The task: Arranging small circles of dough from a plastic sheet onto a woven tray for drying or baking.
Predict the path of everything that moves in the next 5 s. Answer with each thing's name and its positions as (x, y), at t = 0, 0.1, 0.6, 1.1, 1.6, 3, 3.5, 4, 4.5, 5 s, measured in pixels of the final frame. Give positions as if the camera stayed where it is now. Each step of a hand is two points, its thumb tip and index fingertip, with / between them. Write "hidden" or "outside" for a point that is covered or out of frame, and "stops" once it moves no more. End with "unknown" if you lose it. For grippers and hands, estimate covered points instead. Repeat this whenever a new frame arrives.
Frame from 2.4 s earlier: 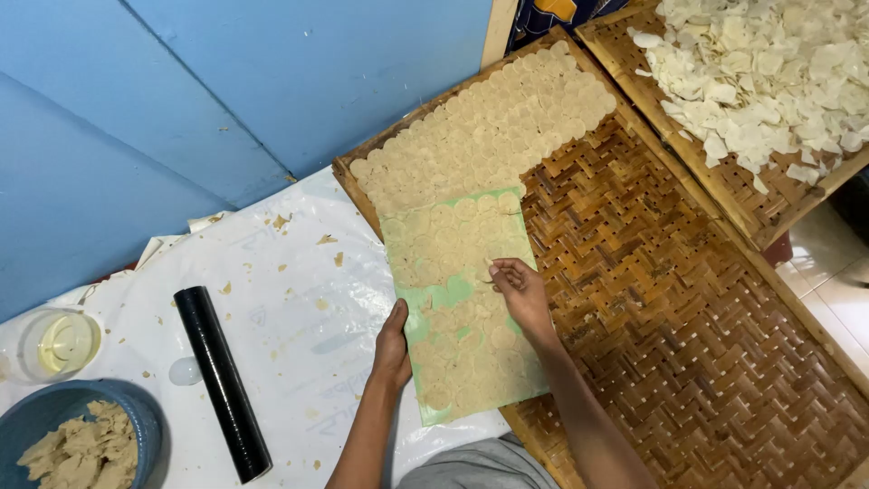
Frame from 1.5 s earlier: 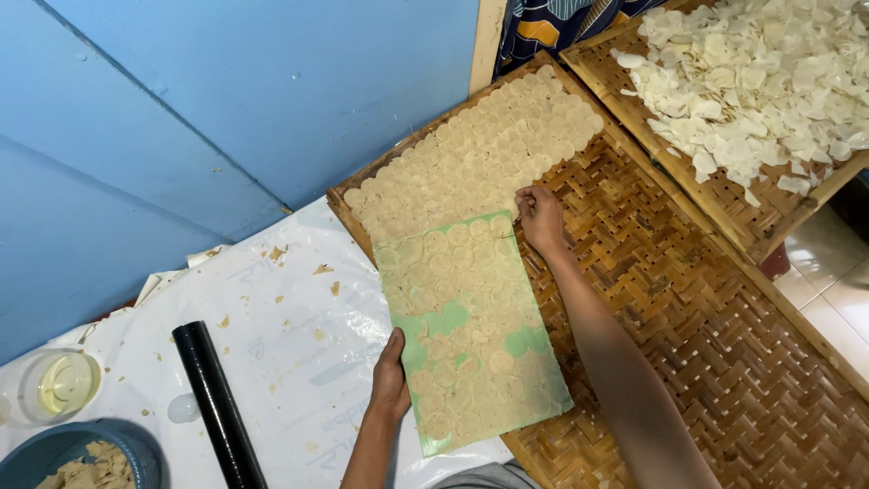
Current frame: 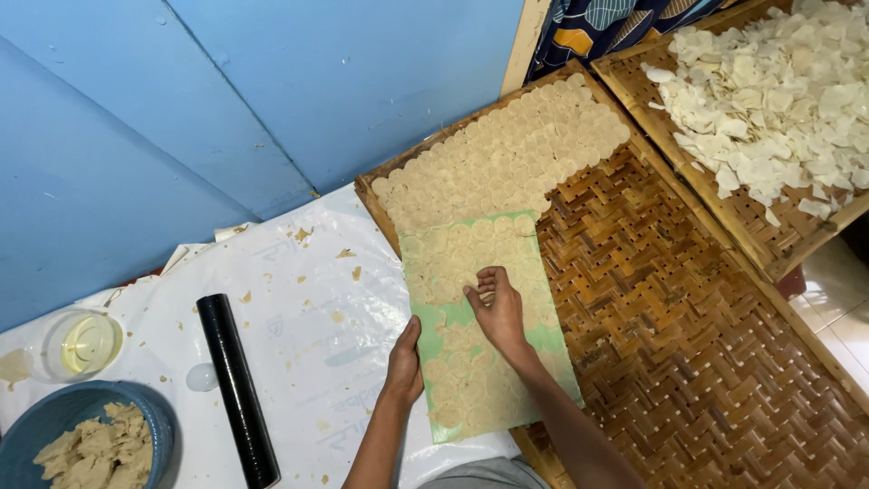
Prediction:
small dough circle: hidden hidden (467, 284) (496, 273) (552, 195) hidden hidden hidden hidden hidden
small dough circle: hidden hidden hidden hidden hidden hidden (477, 261) (490, 248) (559, 198) hidden
right hand: (466, 287)/(478, 277) (468, 282)/(481, 271) (470, 290)/(467, 278) (499, 276)/(498, 266) (553, 199)/(554, 191) (477, 266)/(482, 250) (470, 259)/(478, 258) (494, 251)/(494, 246) (565, 198)/(568, 192) (572, 193)/(579, 185)

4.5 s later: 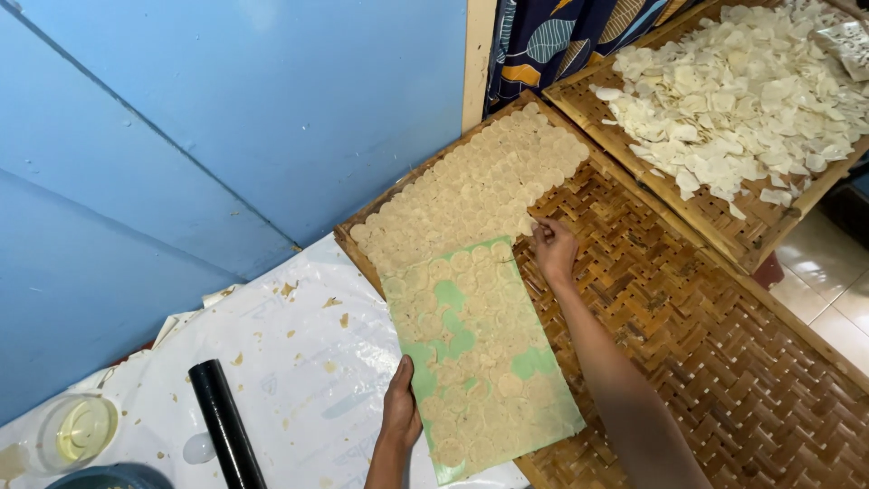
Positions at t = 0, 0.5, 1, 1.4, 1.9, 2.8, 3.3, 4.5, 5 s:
small dough circle: hidden hidden hidden (475, 289) (475, 290) (536, 225) hidden hidden hidden
small dough circle: hidden hidden hidden hidden hidden hidden (464, 264) (464, 261) (494, 241)
right hand: (534, 225)/(537, 218) (540, 219)/(546, 210) (476, 294)/(476, 281) (473, 292)/(476, 285) (469, 292)/(476, 287) (540, 227)/(538, 221) (550, 205)/(552, 198) (467, 272)/(466, 266) (506, 236)/(499, 237)

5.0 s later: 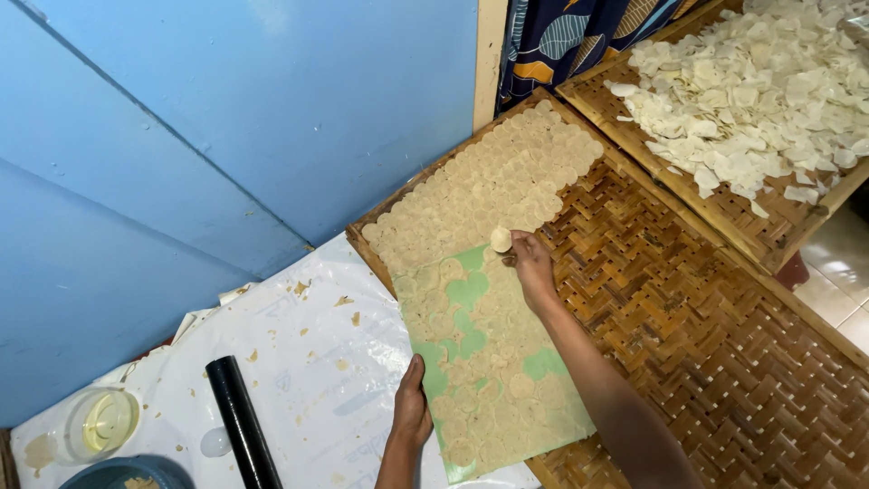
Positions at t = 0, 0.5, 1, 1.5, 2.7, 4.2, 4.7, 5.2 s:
green plastic sheet with dough: (492, 359) (490, 354) (491, 357) (487, 355) (490, 355) (491, 333) stops
small dough circle: (501, 239) (555, 204) hidden hidden hidden hidden hidden hidden
small dough circle: hidden hidden hidden (449, 268) (519, 226) hidden hidden hidden
left hand: (418, 356)/(432, 347) (417, 355)/(430, 349) (416, 355)/(432, 349) (416, 353)/(433, 347) (415, 354)/(430, 349) (424, 330)/(443, 322) stops
right hand: (514, 235)/(506, 236) (566, 203)/(567, 198) (563, 194)/(568, 186) (458, 281)/(461, 267) (522, 228)/(526, 224) (515, 257)/(514, 248) (499, 262)/(504, 257) (511, 264)/(506, 264)

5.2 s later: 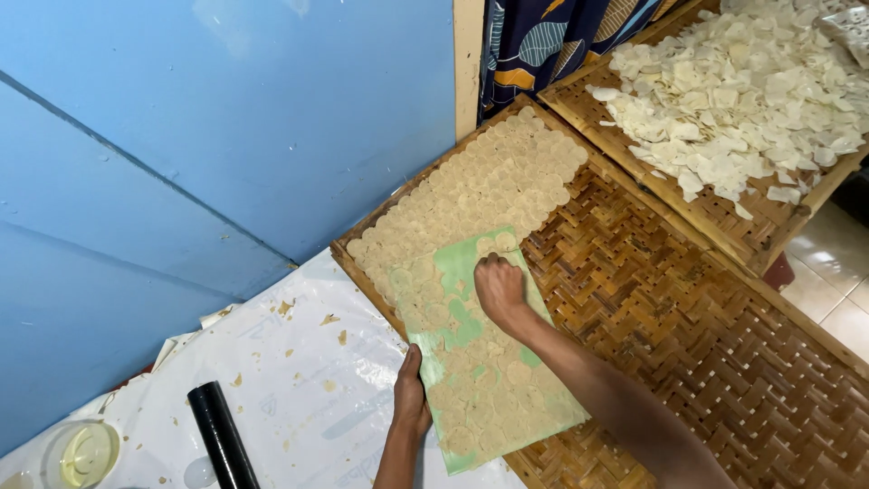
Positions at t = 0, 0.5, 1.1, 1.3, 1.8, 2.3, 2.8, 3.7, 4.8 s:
green plastic sheet with dough: (485, 346) (485, 349) (478, 346) (482, 350) (503, 340) (505, 335) (506, 333) (507, 336) (511, 342)
small dough circle: hidden (491, 259) (509, 262) (531, 258) (573, 227) (580, 183) hidden hidden hidden
left hand: (414, 346)/(431, 335) (414, 347)/(429, 337) (410, 340)/(430, 331) (413, 341)/(434, 333) (432, 333)/(441, 327) (433, 333)/(440, 332) (434, 333)/(441, 331) (434, 332)/(443, 329) (440, 330)/(450, 326)
right hand: (500, 274)/(496, 274) (489, 272)/(493, 274) (517, 254)/(518, 253) (543, 253)/(537, 252) (581, 222)/(578, 218) (577, 183)/(581, 179) (579, 190)/(582, 180) (580, 192)/(581, 183) (544, 238)/(549, 237)

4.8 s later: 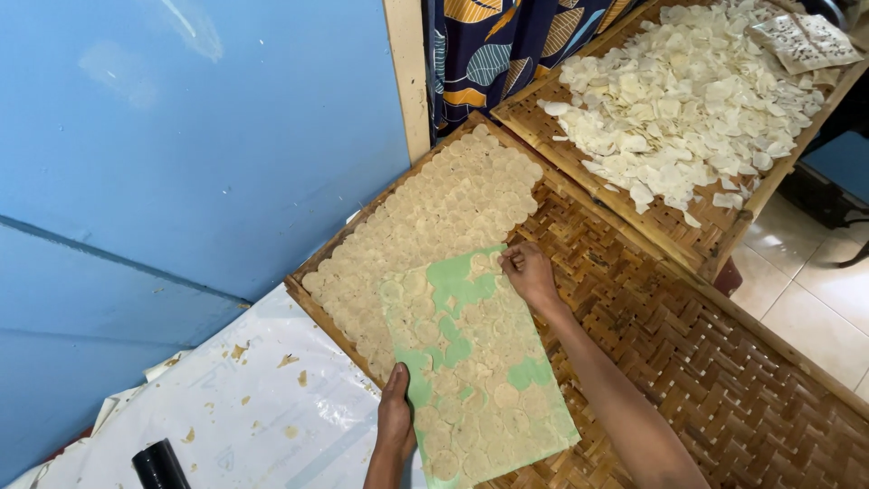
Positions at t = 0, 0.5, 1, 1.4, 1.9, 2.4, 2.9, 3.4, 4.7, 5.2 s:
green plastic sheet with dough: (475, 369) (474, 365) (476, 361) (478, 363) (471, 369) (471, 370) (470, 368) (472, 369) (480, 361) (473, 390)
small dough circle: (498, 259) (512, 248) (533, 202) (538, 198) hidden hidden hidden hidden hidden hidden
small dough circle: hidden hidden hidden hidden (478, 263) (478, 263) (478, 263) (477, 263) (547, 184) hidden
left hand: (401, 366)/(414, 358) (401, 366)/(414, 358) (400, 367)/(413, 358) (400, 364)/(415, 359) (401, 368)/(410, 363) (399, 367)/(411, 359) (401, 365)/(415, 357) (400, 364)/(414, 358) (404, 362)/(415, 358) (399, 395)/(418, 379)
right hand: (501, 260)/(506, 258) (516, 250)/(521, 239) (541, 197)/(543, 193) (545, 195)/(549, 185) (435, 296)/(433, 284) (482, 264)/(484, 254) (484, 281)/(483, 273) (484, 264)/(490, 263) (549, 187)/(548, 184) (415, 317)/(420, 304)

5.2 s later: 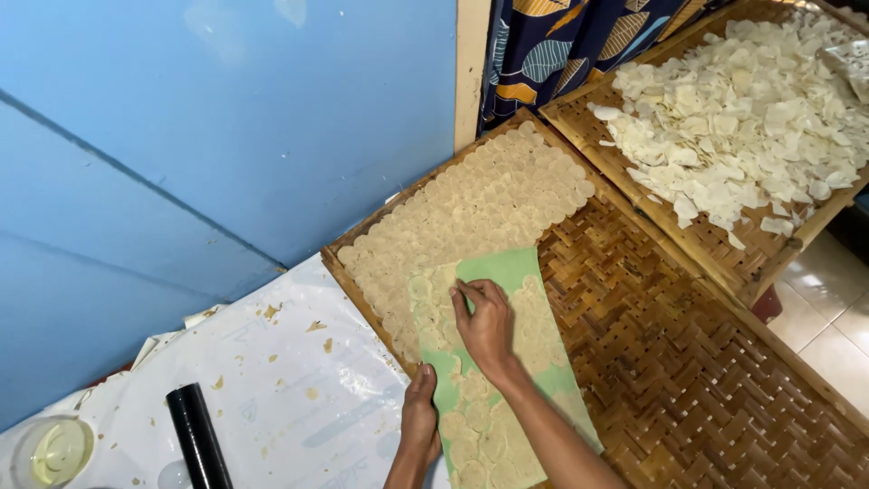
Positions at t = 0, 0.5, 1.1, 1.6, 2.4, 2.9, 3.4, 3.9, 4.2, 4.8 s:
green plastic sheet with dough: (500, 372) (484, 441) outside outside outside outside outside outside outside outside
small dough circle: (447, 277) (421, 343) (452, 397) (456, 360) (428, 370) hidden hidden hidden hidden hidden
small dough circle: hidden hidden hidden hidden hidden hidden hidden hidden (337, 488) (437, 400)
left hand: (428, 366)/(446, 354) (406, 438)/(421, 421) outside outside outside outside outside outside outside outside
right hand: (454, 292)/(460, 280) (428, 355)/(439, 340) (457, 407)/(462, 394) (453, 362)/(460, 357) (428, 367)/(431, 357) (354, 484)/(350, 468) outside (366, 483)/(355, 465) outside/(340, 482) (445, 404)/(446, 391)

